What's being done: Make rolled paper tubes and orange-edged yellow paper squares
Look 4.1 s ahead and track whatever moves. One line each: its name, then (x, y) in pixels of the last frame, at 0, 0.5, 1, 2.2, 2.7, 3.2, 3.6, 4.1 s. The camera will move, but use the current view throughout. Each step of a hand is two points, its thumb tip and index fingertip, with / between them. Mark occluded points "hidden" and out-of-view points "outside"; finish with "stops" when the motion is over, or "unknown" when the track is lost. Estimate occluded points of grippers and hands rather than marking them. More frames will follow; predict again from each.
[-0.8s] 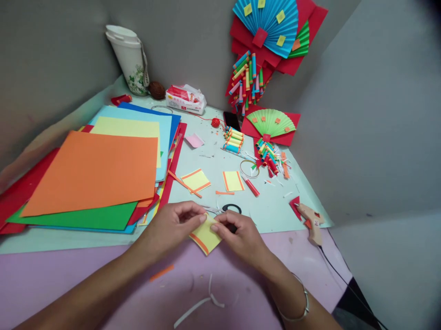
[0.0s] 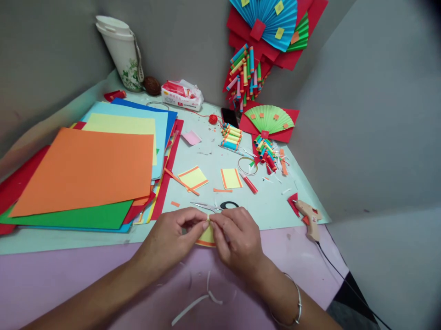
left hand: (208, 222)/(213, 224) (208, 229)/(213, 235) (210, 226)/(214, 233) (206, 227)/(215, 230) (206, 226)/(217, 228) (207, 225)/(217, 227) (205, 226)/(213, 231) (205, 219)/(208, 224)
right hand: (217, 223)/(209, 218) (219, 227)/(210, 227) (218, 224)/(210, 226) (217, 224)/(210, 227) (216, 223)/(208, 225) (215, 224)/(209, 226) (219, 224)/(212, 229) (226, 222)/(223, 224)

